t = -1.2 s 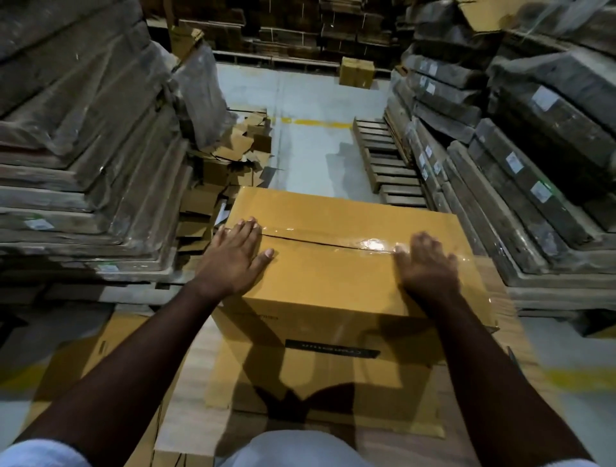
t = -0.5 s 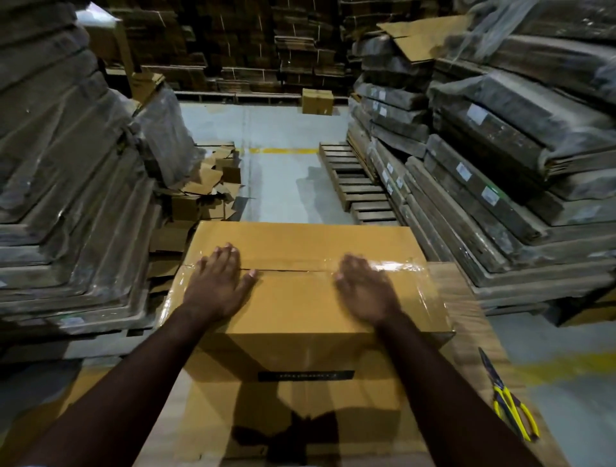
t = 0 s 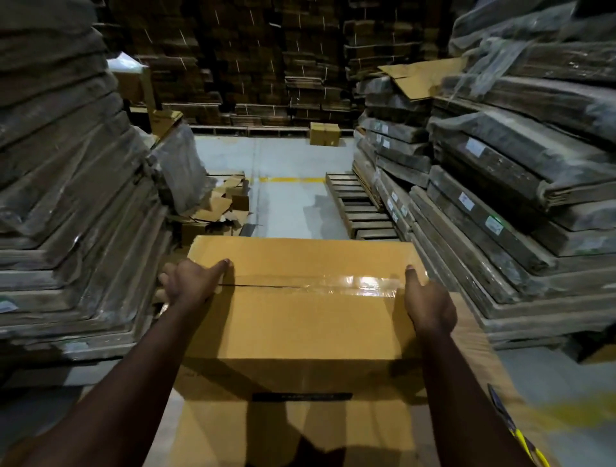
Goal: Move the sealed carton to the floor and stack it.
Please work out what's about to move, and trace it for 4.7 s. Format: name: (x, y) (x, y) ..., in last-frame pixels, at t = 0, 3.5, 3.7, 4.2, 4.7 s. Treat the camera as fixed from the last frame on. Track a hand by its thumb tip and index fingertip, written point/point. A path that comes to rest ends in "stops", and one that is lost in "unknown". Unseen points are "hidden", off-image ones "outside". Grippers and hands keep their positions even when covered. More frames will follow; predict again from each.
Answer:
brown cardboard carton: (303, 318) hidden (316, 344) (323, 336) (331, 333)

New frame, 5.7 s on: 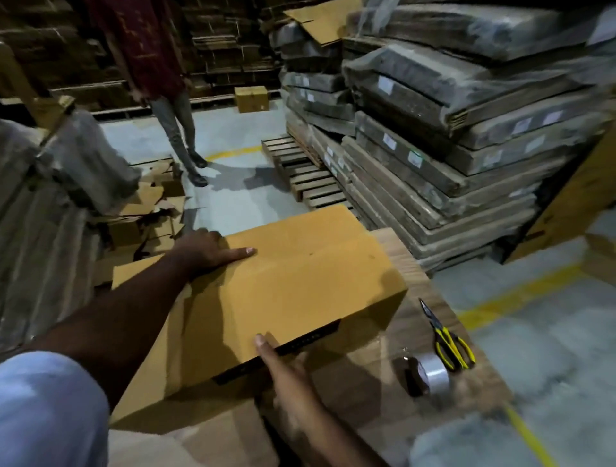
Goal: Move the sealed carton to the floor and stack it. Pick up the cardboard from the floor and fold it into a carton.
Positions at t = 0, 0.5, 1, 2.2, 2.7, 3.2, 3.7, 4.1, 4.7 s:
brown cardboard carton: (265, 313) (270, 260) (524, 251) (519, 318) (458, 332) (462, 342) stops
left hand: (255, 249)/(215, 248) (232, 231)/(194, 192) (477, 260)/(416, 212) (537, 352)/(504, 339) unknown
right hand: (256, 327)/(297, 345) (294, 277)/(342, 275) (600, 270)/outside (561, 308)/(552, 289) (490, 335)/(484, 320) (489, 329)/(486, 322) (578, 317)/(565, 315) (536, 412)/(536, 411) outside

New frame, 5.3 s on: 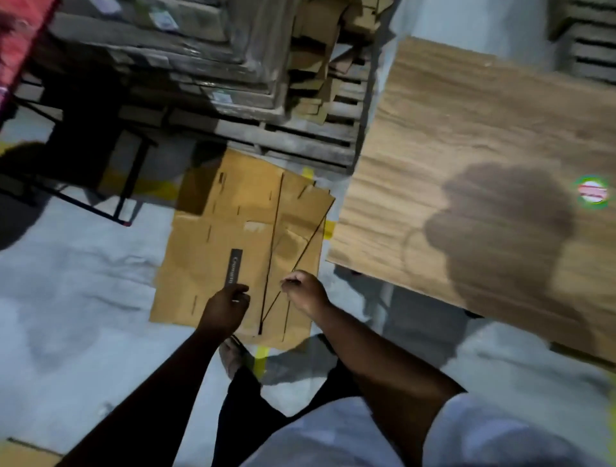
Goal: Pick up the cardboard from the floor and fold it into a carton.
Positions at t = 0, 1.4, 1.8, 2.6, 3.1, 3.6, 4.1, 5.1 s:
brown carton with pale edges: (284, 255) (249, 259) (242, 249) (174, 149) (452, 93) outside outside outside
left hand: (246, 299)/(248, 292) (239, 250)/(235, 248) (193, 246)/(201, 255) outside unknown
right hand: (277, 283)/(278, 285) (232, 276)/(232, 275) (243, 234)/(275, 227) (223, 233)/(235, 259) (440, 379)/(395, 402) outside unknown

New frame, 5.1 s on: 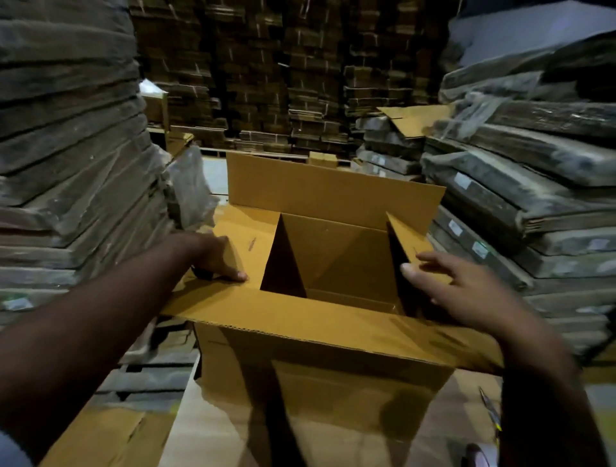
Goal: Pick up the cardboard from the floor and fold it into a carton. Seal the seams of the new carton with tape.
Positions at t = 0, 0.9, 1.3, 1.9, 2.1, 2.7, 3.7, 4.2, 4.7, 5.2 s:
brown carton with pale edges: (322, 294) (334, 313) (334, 334) (322, 350) (324, 348) (318, 350) (310, 349) (307, 350) (305, 351) (319, 348)
roll of clear tape: (480, 456) (480, 456) (480, 456) (480, 456) (480, 456) (480, 456) hidden hidden (487, 432) (408, 342)
left hand: (250, 279)/(220, 239) (249, 284)/(233, 247) (279, 259)/(263, 220) (269, 264)/(278, 261) (261, 294)/(268, 281) (319, 330)/(302, 301) (409, 349)/(391, 318) (406, 346)/(389, 319) (405, 345)/(392, 320) (382, 307)/(379, 307)
right hand: (397, 263)/(403, 252) (400, 338)/(408, 339) (371, 327)/(389, 323) (369, 300)/(372, 297) (387, 299)/(398, 287) (367, 329)/(381, 310) unknown

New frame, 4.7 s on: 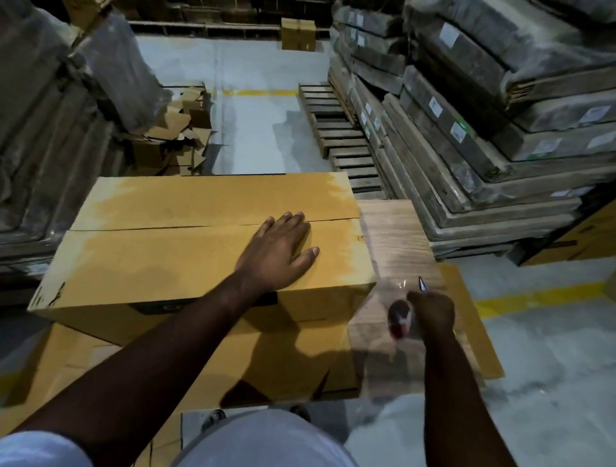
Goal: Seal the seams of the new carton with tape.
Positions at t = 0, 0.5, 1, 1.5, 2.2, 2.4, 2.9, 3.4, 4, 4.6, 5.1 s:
brown carton with pale edges: (207, 260) (223, 256) (223, 256) (223, 256) (223, 256) (223, 256) (223, 256) (223, 256) (223, 256) (226, 247) (226, 247)
roll of clear tape: (404, 320) (299, 245) (170, 202) (108, 206) (113, 215) (118, 216) (123, 218) (126, 218) (100, 215) (137, 211) (148, 212)
left hand: (313, 247)/(308, 219) (276, 206)/(281, 206) (153, 185)/(167, 189) (80, 201)/(90, 213) (51, 217)/(51, 226) (56, 217)/(59, 225) (67, 230)/(77, 235) (82, 232)/(90, 236) (60, 236)/(64, 228) (136, 250)/(107, 208) (174, 245)/(142, 208)
right hand: (409, 292)/(410, 300) (291, 212)/(289, 213) (197, 231)/(200, 184) (125, 231)/(138, 197) (130, 227)/(132, 194) (130, 226)/(135, 194) (134, 226)/(135, 196) (133, 226)/(135, 194) (127, 224)/(135, 188) (162, 215)/(164, 190) (177, 225)/(177, 194)

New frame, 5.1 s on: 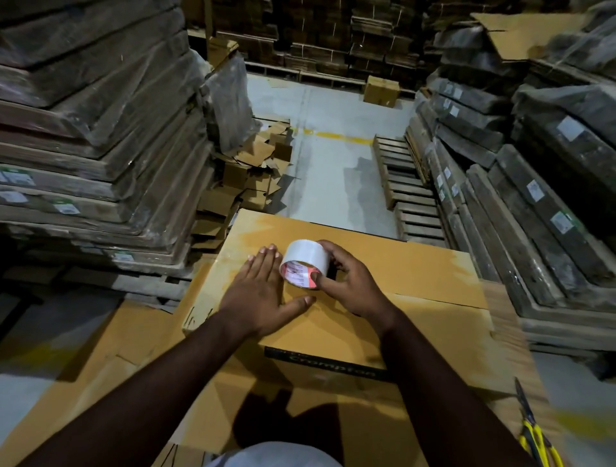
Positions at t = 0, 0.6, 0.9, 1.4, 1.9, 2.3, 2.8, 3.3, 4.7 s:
brown carton with pale edges: (342, 303) (347, 303) (350, 305) (349, 307) (346, 304) (352, 308) (343, 307) (339, 305) (381, 319)
roll of clear tape: (304, 264) (337, 271) (376, 276) (399, 280) (402, 283) (418, 284) (443, 291) (445, 291) (515, 303)
left hand: (308, 295)/(278, 249) (344, 305)/(314, 254) (345, 304)/(313, 255) (373, 311)/(343, 260) (404, 318)/(371, 266) (429, 328)/(391, 271) (426, 325)/(391, 273) (427, 328)/(400, 277) (502, 347)/(455, 286)
right hand: (313, 276)/(317, 245) (344, 277)/(343, 238) (392, 281)/(382, 243) (409, 282)/(395, 252) (416, 290)/(407, 256) (431, 296)/(431, 257) (459, 300)/(449, 264) (443, 297)/(450, 266) (531, 312)/(524, 284)

